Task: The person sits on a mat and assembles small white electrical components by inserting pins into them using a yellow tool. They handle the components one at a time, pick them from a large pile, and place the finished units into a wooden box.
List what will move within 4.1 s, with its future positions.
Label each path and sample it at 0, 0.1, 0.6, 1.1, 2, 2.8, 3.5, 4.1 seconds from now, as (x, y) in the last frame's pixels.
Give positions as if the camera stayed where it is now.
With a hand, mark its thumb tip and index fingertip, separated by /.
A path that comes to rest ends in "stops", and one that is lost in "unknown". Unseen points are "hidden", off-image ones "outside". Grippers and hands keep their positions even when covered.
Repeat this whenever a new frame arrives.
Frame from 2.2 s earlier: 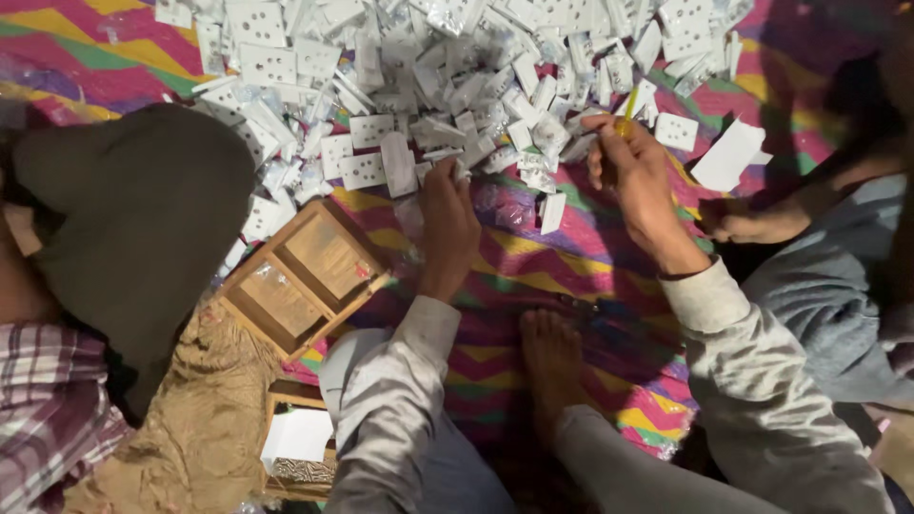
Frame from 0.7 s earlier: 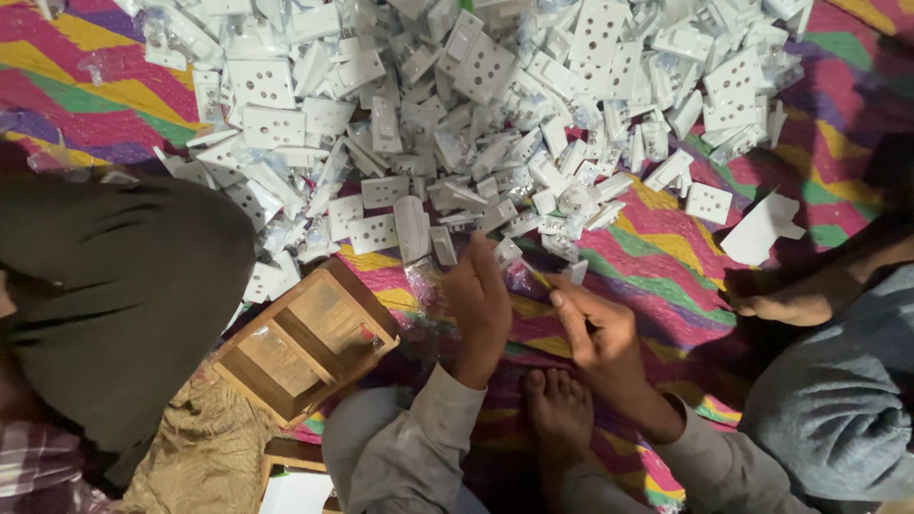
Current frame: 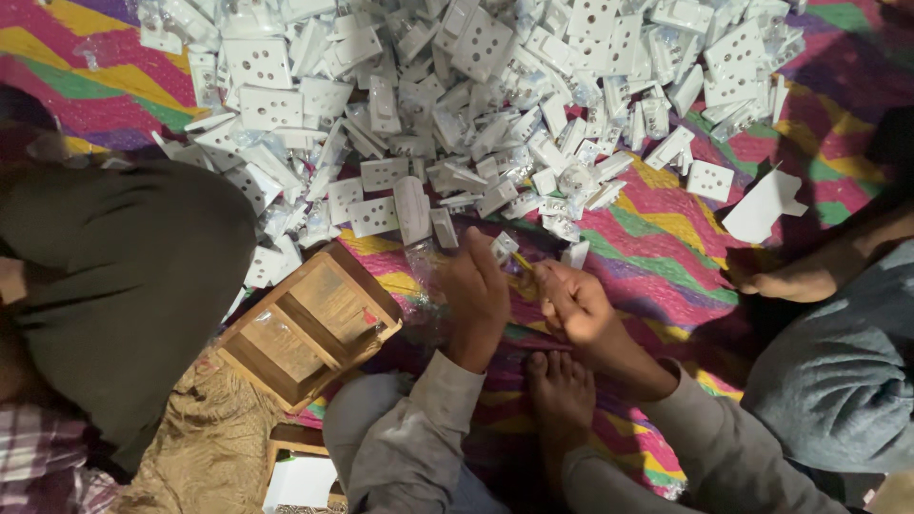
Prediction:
yellow screwdriver: (524, 263) (525, 258) (532, 291) (606, 281) (580, 253) (610, 234) (568, 251) (536, 253)
small white switch: (503, 247) (502, 244) (519, 280) (512, 264) (508, 266) (507, 266) (513, 259) (473, 258)
left hand: (478, 232)/(493, 253) (477, 228)/(494, 250) (506, 254)/(519, 278) (488, 245)/(510, 263) (495, 232)/(514, 263) (516, 239)/(534, 256) (510, 254)/(530, 201) (459, 229)/(482, 258)
right hand: (541, 278)/(527, 283) (545, 273)/(534, 269) (545, 302)/(541, 308) (593, 282)/(581, 310) (539, 264)/(530, 276) (572, 243)/(568, 249) (537, 276)/(539, 251) (511, 270)/(507, 269)

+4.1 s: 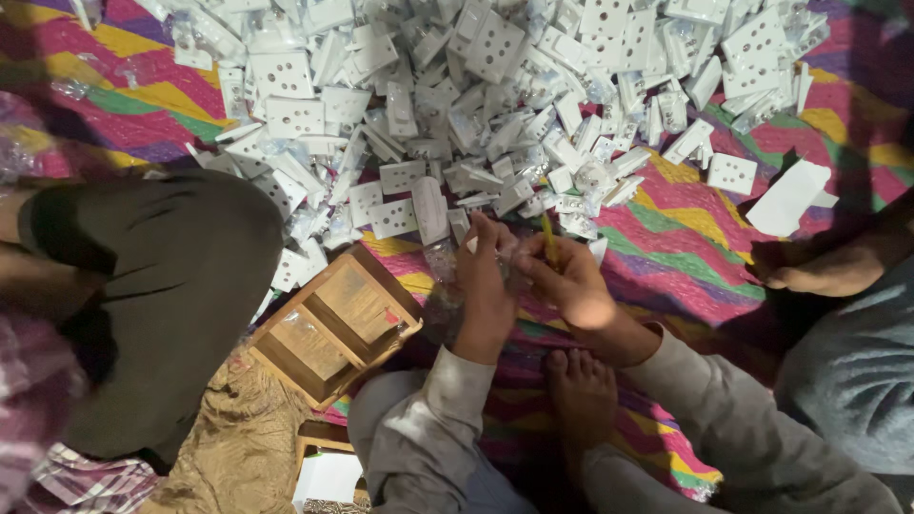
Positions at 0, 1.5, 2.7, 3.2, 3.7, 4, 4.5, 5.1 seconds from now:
yellow screwdriver: (550, 240) (635, 232) outside outside (610, 150) (571, 123) (555, 167) (535, 221)
small white switch: (486, 246) (283, 372) hidden hidden hidden hidden hidden hidden
small white switch: hidden hidden hidden hidden hidden hidden (523, 209) (506, 203)
left hand: (472, 216)/(495, 246) (300, 361)/(280, 355) (470, 202)/(468, 162) (489, 189)/(493, 184) (491, 215)/(487, 214) (496, 211)/(493, 208) (516, 218)/(526, 194) (516, 213)/(519, 183)
right hand: (525, 258)/(520, 257) (622, 238)/(625, 230) outside/(574, 40) outside (577, 175)/(599, 133) (549, 163)/(571, 125) (524, 232)/(538, 260) (515, 230)/(532, 234)

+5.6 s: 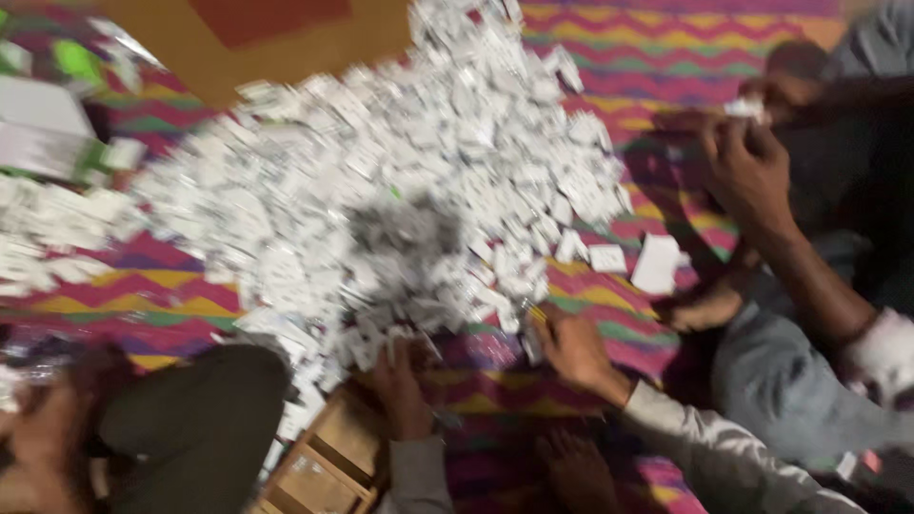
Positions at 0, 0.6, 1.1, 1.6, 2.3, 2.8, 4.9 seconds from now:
yellow screwdriver: (538, 314) hidden hidden hidden hidden hidden (569, 232)
blue-handled wire stripper: hidden (614, 436) (635, 195) (746, 65) (540, 287) (544, 336) (565, 328)
small white switch: (407, 347) (409, 356) (424, 337) (423, 336) (422, 337) (423, 334) (407, 354)
left hand: (399, 341)/(408, 339) (405, 364)/(404, 352) (422, 334)/(430, 331) (420, 330)/(430, 327) (419, 328)/(429, 322) (421, 328)/(431, 323) (334, 305)/(349, 296)
right hand: (534, 323)/(542, 323) (623, 464)/(623, 405) (649, 211)/(600, 174) (793, 108)/(645, 33) (545, 260)/(540, 272) (537, 313)/(538, 327) (575, 237)/(558, 241)

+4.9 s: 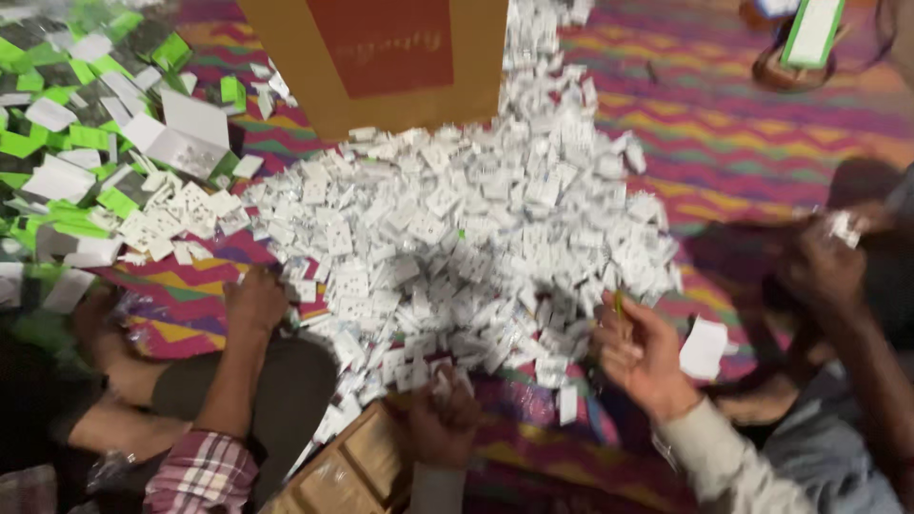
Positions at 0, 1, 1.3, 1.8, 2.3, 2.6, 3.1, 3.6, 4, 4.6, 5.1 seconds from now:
yellow screwdriver: (618, 303) (568, 357) (601, 296) (561, 332) (525, 365) (516, 380) (552, 409) (531, 410) hidden hidden hidden
small white switch: (447, 385) (474, 384) (472, 386) (467, 388) (486, 388) (489, 385) (509, 393) (495, 392) (503, 398) stops
left hand: (393, 326)/(407, 321) (466, 374)/(475, 373) (464, 374)/(473, 376) (459, 376)/(470, 373) (476, 379)/(486, 373) (479, 380)/(489, 363) (484, 378)/(503, 394) (476, 377)/(492, 390) (489, 380)/(498, 390) (488, 386)/(501, 394) (491, 390)/(499, 393)
right hand: (624, 309)/(607, 309) (576, 352)/(556, 353) (622, 289)/(600, 284) (665, 232)/(637, 257) (535, 378)/(523, 369) (529, 394)/(518, 386) (540, 414)/(532, 399) (534, 424)/(520, 400) (549, 442)/(523, 401) (541, 425)/(527, 404) (539, 427)/(531, 403)

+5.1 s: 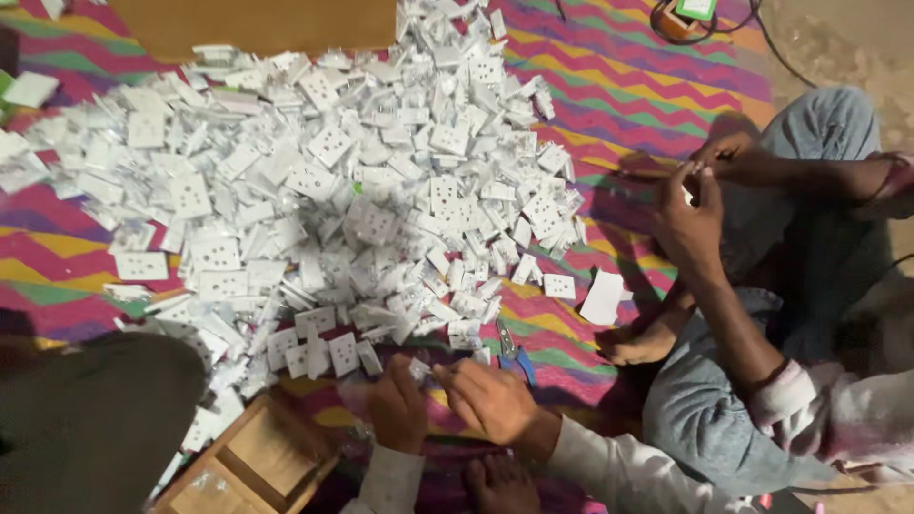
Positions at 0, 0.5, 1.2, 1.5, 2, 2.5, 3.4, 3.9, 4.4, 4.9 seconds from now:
yellow screwdriver: hidden (453, 381) (457, 379) (459, 378) (462, 376) (461, 393) (490, 333) (356, 402) (473, 347) (453, 342)
small white switch: (418, 370) (411, 369) (431, 386) (431, 379) (431, 371) (434, 386) (430, 353) (426, 359) (422, 365) (415, 373)
left hand: (401, 361)/(410, 361) (374, 359)/(410, 371) (421, 371)/(436, 394) (404, 357)/(428, 388) (424, 363)/(428, 367) (430, 366)/(429, 372) (443, 345)/(437, 347) (434, 334)/(426, 333) (434, 359)/(428, 361) (428, 360)/(427, 368)
right hand: (454, 395)/(445, 372) (433, 384)/(446, 381) (461, 382)/(469, 386) (459, 372)/(464, 398) (455, 384)/(459, 386) (457, 405)/(459, 425) (463, 343)/(475, 348) (364, 418)/(360, 400) (449, 371)/(445, 358) (439, 365)/(438, 372)

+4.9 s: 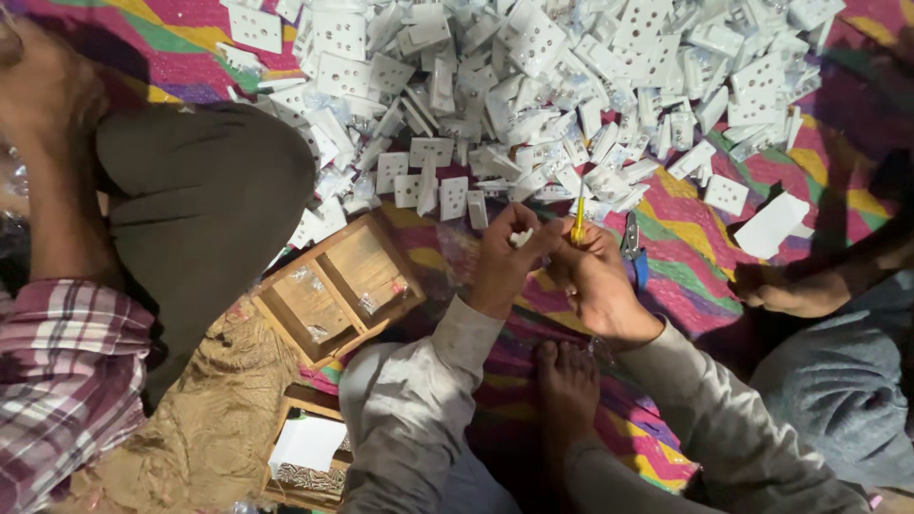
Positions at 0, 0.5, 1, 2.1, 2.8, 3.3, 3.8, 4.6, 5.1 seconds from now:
yellow screwdriver: (578, 217) (561, 240) (597, 225) (531, 166) (573, 188) (582, 211) (592, 238) (560, 106) outside
small white switch: (521, 237) (469, 223) (483, 207) (480, 184) (477, 206) (524, 234) (571, 262) hidden hidden
left hand: (542, 229)/(535, 235) (435, 187)/(467, 215) (463, 193)/(502, 171) (493, 176)/(506, 175) (456, 180)/(500, 196) (574, 231)/(565, 227) (587, 273)/(573, 229) (556, 236)/(532, 228) (510, 212)/(509, 188)
right hand: (552, 238)/(550, 244) (534, 260)/(532, 271) (568, 234)/(566, 209) (506, 183)/(509, 186) (554, 209)/(552, 203) (603, 173)/(591, 163) (565, 248)/(571, 230) unknown

